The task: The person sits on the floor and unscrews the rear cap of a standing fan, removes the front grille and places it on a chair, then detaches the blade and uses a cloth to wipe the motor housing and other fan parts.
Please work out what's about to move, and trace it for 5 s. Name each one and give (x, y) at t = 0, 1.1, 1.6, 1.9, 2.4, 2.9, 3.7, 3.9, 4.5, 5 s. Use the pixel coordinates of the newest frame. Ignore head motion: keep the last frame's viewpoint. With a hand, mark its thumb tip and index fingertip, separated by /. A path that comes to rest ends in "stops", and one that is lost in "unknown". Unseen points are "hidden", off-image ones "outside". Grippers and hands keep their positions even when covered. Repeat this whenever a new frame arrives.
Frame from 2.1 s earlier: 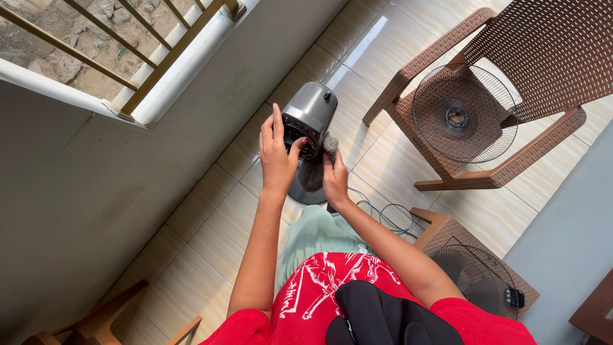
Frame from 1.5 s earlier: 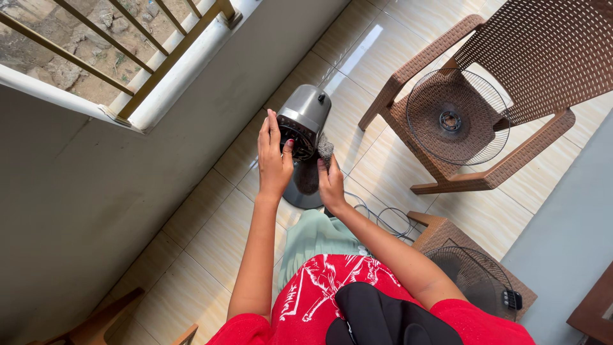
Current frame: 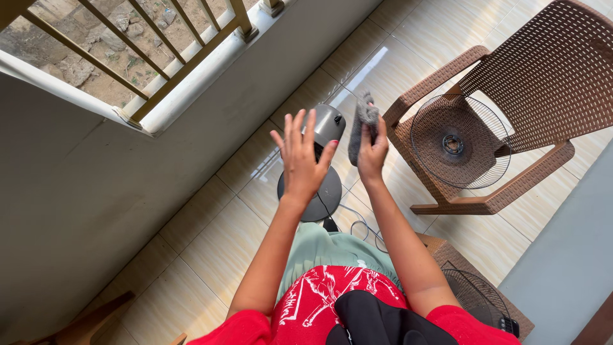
gray cleaning cloth: (361, 125) (299, 148) (230, 146) (243, 165) (223, 156) (233, 158) (228, 177) (244, 202) (219, 216) (214, 214)
gray standing fan with bare motor housing: (323, 127) (263, 161) (218, 183) (208, 186) (205, 187) (205, 187) (195, 206) (185, 212) (159, 234) (152, 236)
left hand: (334, 144)/(309, 113) (263, 182)/(264, 161) (216, 201)/(214, 181) (201, 208)/(200, 188) (199, 210)/(199, 190) (200, 212)/(198, 187) (217, 179)/(193, 167) (199, 186)/(181, 174) (171, 209)/(156, 196) (165, 212)/(151, 200)
right hand: (362, 123)/(369, 106) (298, 147)/(294, 139) (239, 157)/(230, 144) (239, 158)/(237, 151) (232, 163)/(223, 151) (238, 159)/(230, 149) (229, 175)/(225, 165) (245, 185)/(244, 178) (205, 232)/(200, 211) (206, 232)/(207, 215)

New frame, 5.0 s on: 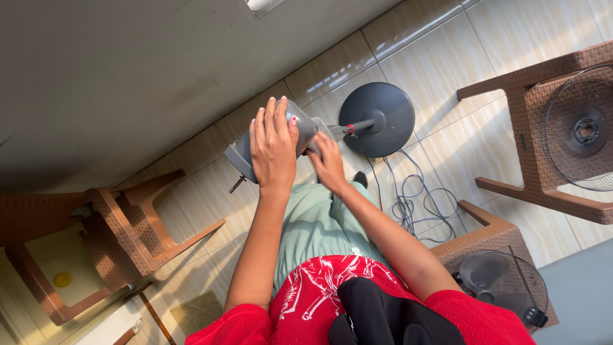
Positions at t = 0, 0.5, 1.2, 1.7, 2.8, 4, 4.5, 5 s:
gray cleaning cloth: (319, 132) (330, 126) (327, 126) (325, 130) (327, 124) (326, 130) (326, 124) (318, 124)
right hand: (307, 149)/(310, 131) (324, 131)/(329, 109) (323, 129)/(321, 112) (309, 147)/(307, 130) (324, 120)/(323, 109) (316, 143)/(314, 125) (323, 114)/(319, 110) (319, 119)/(314, 116)

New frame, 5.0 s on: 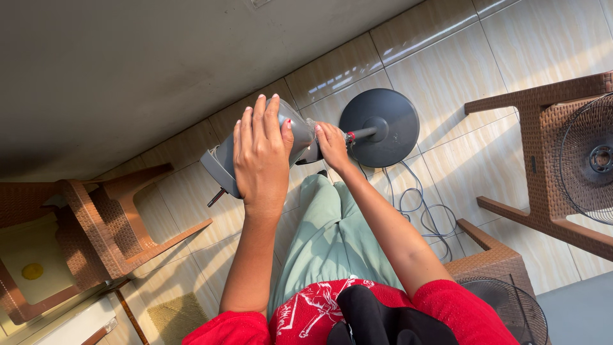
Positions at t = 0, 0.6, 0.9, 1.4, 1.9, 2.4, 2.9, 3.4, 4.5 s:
gray cleaning cloth: (314, 128) (319, 139) (330, 138) (337, 134) (325, 129) (327, 134) (321, 139) (320, 134) (320, 139)
left hand: (286, 119)/(270, 97) (283, 119)/(269, 98) (280, 123)/(267, 100) (281, 122)/(267, 99) (286, 121)/(270, 98) (288, 119)/(272, 96) (284, 120)/(268, 97) (284, 123)/(269, 101) (294, 128)/(258, 94)
right hand: (315, 122)/(310, 119) (312, 153)/(315, 132) (330, 136)/(333, 120) (331, 131)/(333, 114) (304, 132)/(298, 121) (307, 136)/(304, 122) (319, 150)/(324, 128) (311, 144)/(308, 126) (321, 142)/(319, 132)

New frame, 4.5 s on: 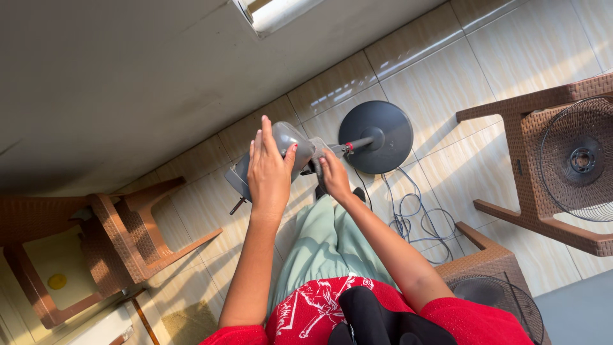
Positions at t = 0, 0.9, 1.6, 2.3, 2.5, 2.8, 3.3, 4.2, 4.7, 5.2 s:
gray cleaning cloth: (319, 152) (305, 138) (306, 130) (309, 124) (300, 119) (316, 121) (358, 142) (442, 136) (489, 106) (460, 139)
gray standing fan with bare motor housing: (272, 159) (282, 166) (285, 166) (290, 163) (291, 170) (294, 162) (329, 147) (427, 118) (453, 105) (466, 93)
left hand: (296, 145)/(266, 120) (287, 164)/(261, 139) (265, 166)/(269, 148) (267, 161)/(272, 147) (269, 164)/(275, 146) (260, 165)/(268, 141) (302, 153)/(309, 132) (416, 113)/(416, 95) (451, 92)/(447, 79) (450, 81)/(454, 61)
right hand: (320, 155)/(318, 146) (314, 135)/(306, 128) (316, 126)/(307, 121) (320, 120)/(312, 116) (309, 126)/(302, 118) (329, 120)/(322, 110) (347, 172)/(356, 150) (439, 153)/(452, 132) (491, 114)/(505, 89) (491, 122)/(491, 105)

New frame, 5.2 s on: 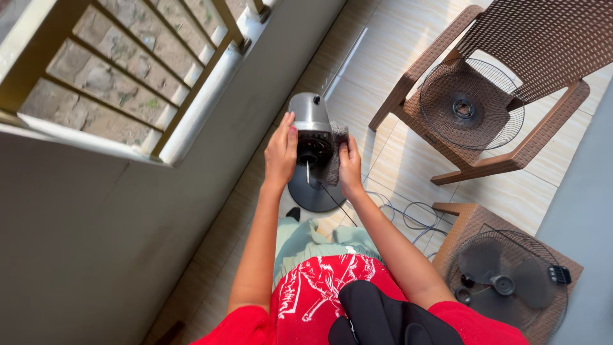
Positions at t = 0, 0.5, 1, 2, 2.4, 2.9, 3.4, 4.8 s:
gray cleaning cloth: (333, 156) (341, 136) (314, 97) (338, 116) (345, 162) (345, 129) (352, 162) (303, 87)
left hand: (293, 128)/(291, 114) (289, 131)/(290, 110) (298, 139)/(293, 114) (303, 144)/(300, 114) (301, 141)/(297, 113) (303, 140)/(298, 110) (306, 138)/(301, 109) (311, 105)/(323, 90)
right hand: (342, 135)/(336, 124) (342, 127)/(339, 117) (305, 120)/(301, 102) (337, 126)/(347, 113) (338, 159)/(351, 152) (339, 145)/(352, 131) (357, 166)/(364, 151) (333, 116)/(334, 113)

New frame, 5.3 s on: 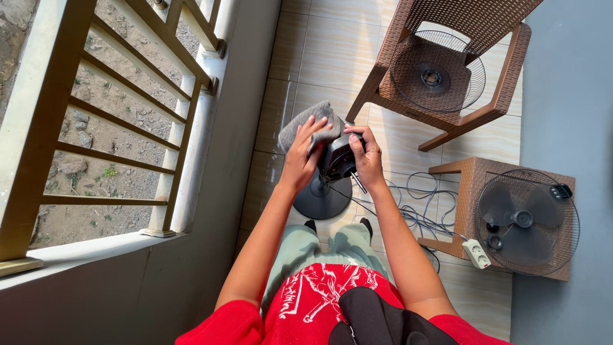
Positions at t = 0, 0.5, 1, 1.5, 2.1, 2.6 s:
gray cleaning cloth: (308, 127) (308, 140) (306, 123) (304, 144) (308, 166) (313, 144)
left hand: (320, 145)/(330, 128) (317, 163)/(326, 144) (314, 140)/(310, 117) (308, 159)/(305, 139) (310, 173)/(306, 154) (323, 168)/(313, 144)

